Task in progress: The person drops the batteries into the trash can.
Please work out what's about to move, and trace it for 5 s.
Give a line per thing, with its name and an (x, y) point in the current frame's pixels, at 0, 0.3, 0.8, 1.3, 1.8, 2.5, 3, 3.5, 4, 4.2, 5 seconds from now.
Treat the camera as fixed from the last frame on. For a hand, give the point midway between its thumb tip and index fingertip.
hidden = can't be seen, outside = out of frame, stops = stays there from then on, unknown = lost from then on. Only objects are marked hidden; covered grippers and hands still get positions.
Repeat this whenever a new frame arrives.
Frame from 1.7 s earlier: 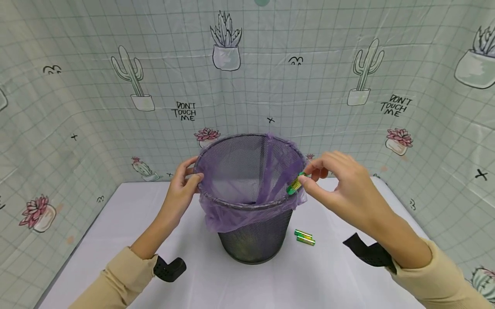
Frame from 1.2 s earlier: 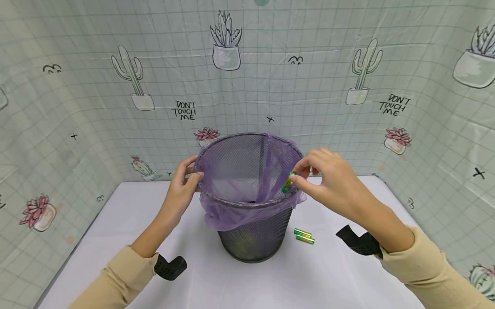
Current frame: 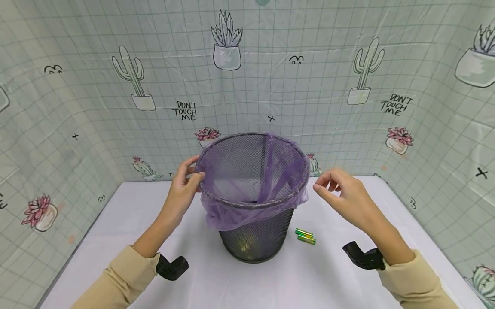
green and yellow battery: (306, 239) (306, 239) (306, 239) (306, 239) (306, 239) (306, 242) (306, 240) (311, 229) (314, 204) (319, 195) (305, 180)
right hand: (316, 187) (320, 198) (317, 213) (316, 227) (316, 238) (315, 242) (315, 239) (318, 228) (324, 205) (330, 197) (319, 182)

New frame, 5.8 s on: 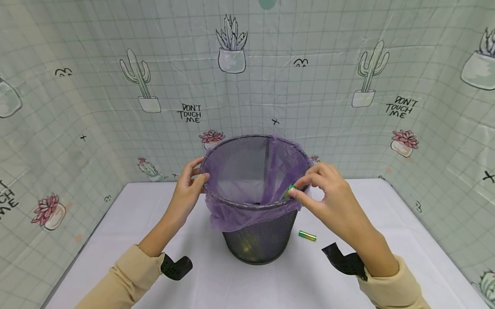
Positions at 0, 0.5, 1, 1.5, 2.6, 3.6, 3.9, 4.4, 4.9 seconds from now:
green and yellow battery: (308, 236) (308, 236) (308, 236) (308, 236) (308, 236) (307, 236) (308, 236) (309, 230) (312, 216)
right hand: (295, 193) (295, 194) (312, 186) (325, 201) (317, 227) (317, 238) (317, 238) (317, 231) (321, 218)

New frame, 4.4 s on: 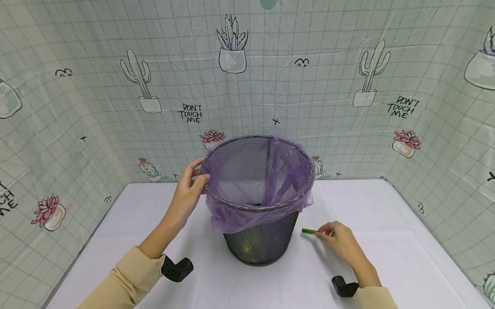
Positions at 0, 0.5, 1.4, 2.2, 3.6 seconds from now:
green and yellow battery: (311, 232) (314, 217) (326, 199) (308, 185) hidden
right hand: (319, 232) (323, 219) (334, 195) (316, 179) (292, 189)

